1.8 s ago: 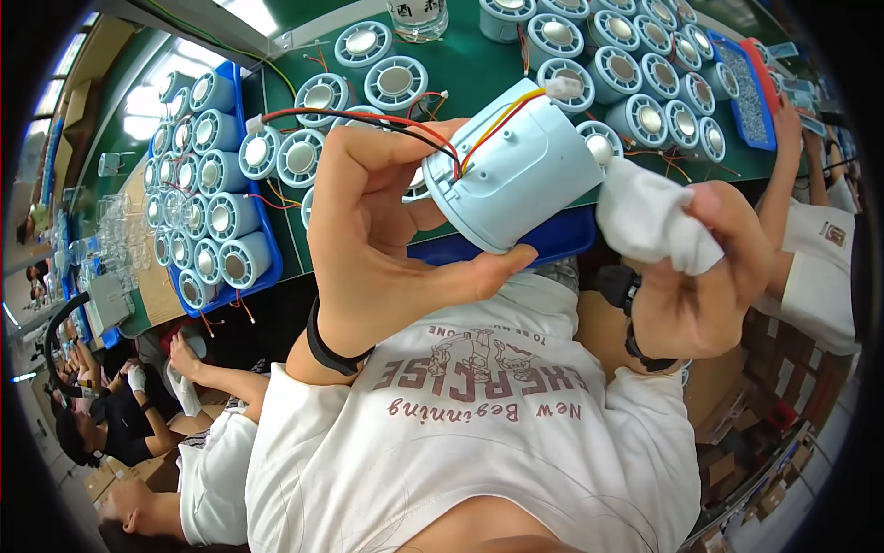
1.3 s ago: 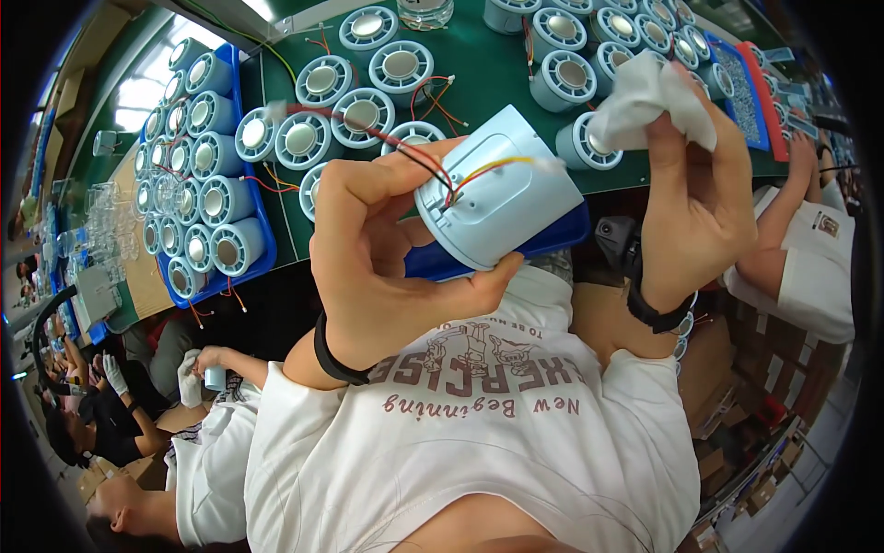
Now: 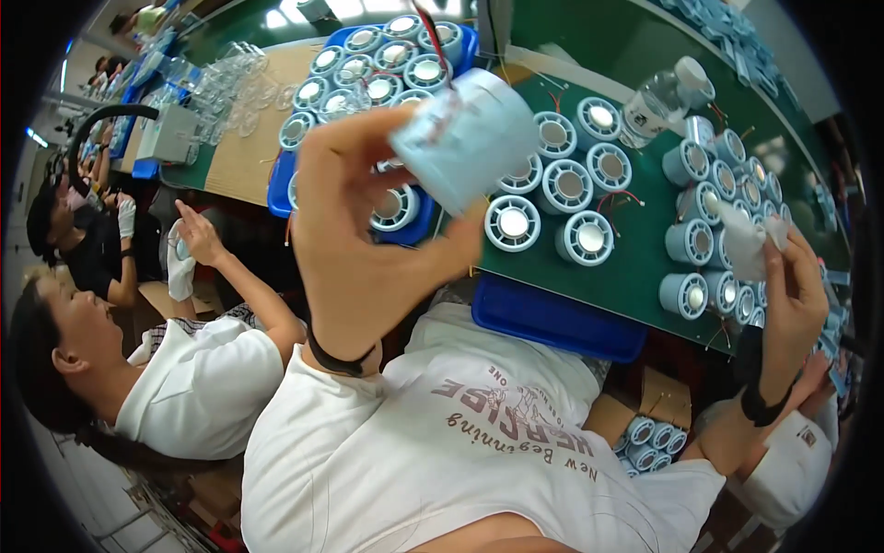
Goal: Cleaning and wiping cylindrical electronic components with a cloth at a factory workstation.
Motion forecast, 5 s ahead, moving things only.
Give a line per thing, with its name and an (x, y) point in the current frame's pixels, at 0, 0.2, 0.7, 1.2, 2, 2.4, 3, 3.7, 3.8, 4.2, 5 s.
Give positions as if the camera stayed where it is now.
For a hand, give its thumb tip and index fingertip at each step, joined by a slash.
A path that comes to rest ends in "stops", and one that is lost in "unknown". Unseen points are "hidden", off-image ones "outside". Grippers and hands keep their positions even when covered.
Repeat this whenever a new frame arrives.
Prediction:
light blue cylindrical component with wires: (466, 141) (294, 98) (372, 41) (404, 60) (404, 60) (404, 60) (404, 60) (404, 60) (404, 60) hidden hidden
white wiping cloth: (749, 239) (775, 179) (784, 155) (792, 129) (749, 398) (778, 356) (784, 249) (753, 116) (788, 164) (754, 353) (749, 379)
light blue cylindrical component with wires: (701, 96) (701, 96) (718, 107) (767, 103) (720, 330) (791, 292) (781, 278) stops
light blue cylindrical component with wires: hidden (527, 26) (527, 26) (527, 26) (527, 26) (527, 26) (527, 26) (703, 67) (736, 105) (709, 291) (688, 358)
left hand: (474, 220)/(401, 121) (321, 113)/(268, 76) (406, 65)/(377, 42) (589, 270)/(592, 145) (676, 364)/(715, 283) (662, 311)/(716, 273) (644, 279)/(682, 225) (621, 266)/(663, 220) (628, 262)/(668, 217) (686, 316)/(731, 256) (681, 391)/(707, 315)
right hand: (773, 250)/(775, 229) (795, 171)/(781, 142) (710, 105)/(716, 82) (764, 146)/(753, 76) (774, 363)/(733, 309) (772, 310)/(800, 276) (794, 264)/(810, 238) (715, 90)/(708, 55) (753, 129)/(742, 90) (728, 330)/(728, 261) (702, 407)/(730, 325)

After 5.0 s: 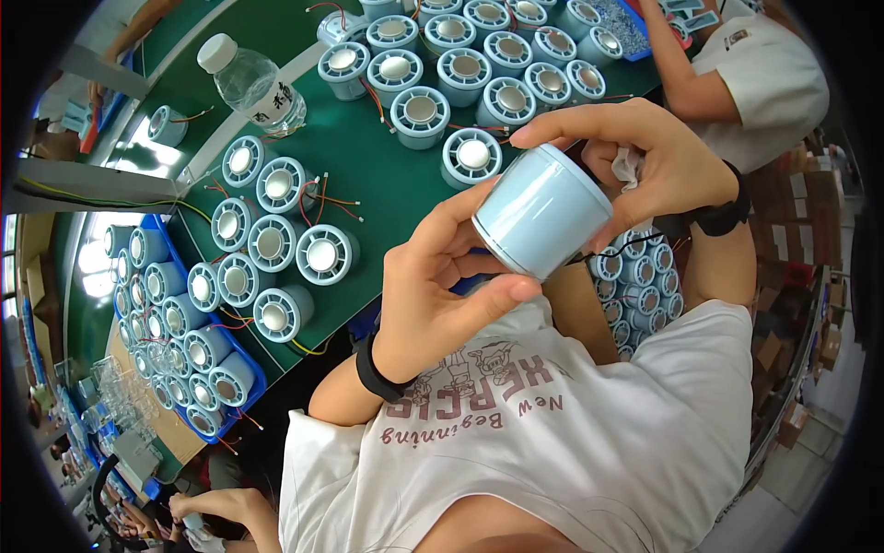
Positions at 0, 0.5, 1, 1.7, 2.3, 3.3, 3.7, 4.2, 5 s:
white wiping cloth: (626, 166) (633, 180) (626, 186) (681, 97) hidden outside (535, 67) (612, 180) hidden
light blue cylindrical component with wires: (541, 213) (555, 255) (558, 270) (608, 6) outside hidden hidden hidden outside
light blue cylindrical component with wires: (167, 126) (167, 126) (167, 126) (167, 126) (167, 126) outside (427, 158) (464, 171) (617, 73)
left hand: (534, 289)/(493, 172) (553, 355)/(504, 206) (553, 377)/(505, 228) (467, 271)/(436, 178) (466, 251)/(471, 220) (397, 258)/(351, 184) (420, 222)/(393, 150) (485, 259)/(405, 182) (432, 234)/(416, 205)
right hand: (600, 253)/(528, 149) (609, 263)/(529, 181) (618, 281)/(524, 190) (611, 80)/outside outside outside (537, 202)/(421, 79) (521, 157)/(474, 125) (615, 88)/(626, 54)

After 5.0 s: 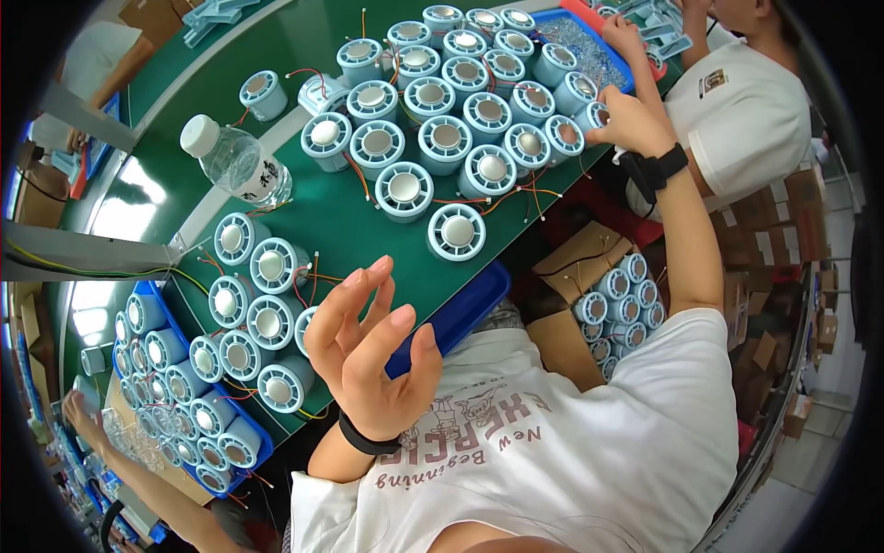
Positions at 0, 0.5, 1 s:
left hand: (421, 323)/(406, 310) (432, 316)/(427, 296) (419, 327)/(419, 309)
right hand: (591, 133)/(601, 97) (594, 81)/(589, 35) (320, 64)/(324, 37)

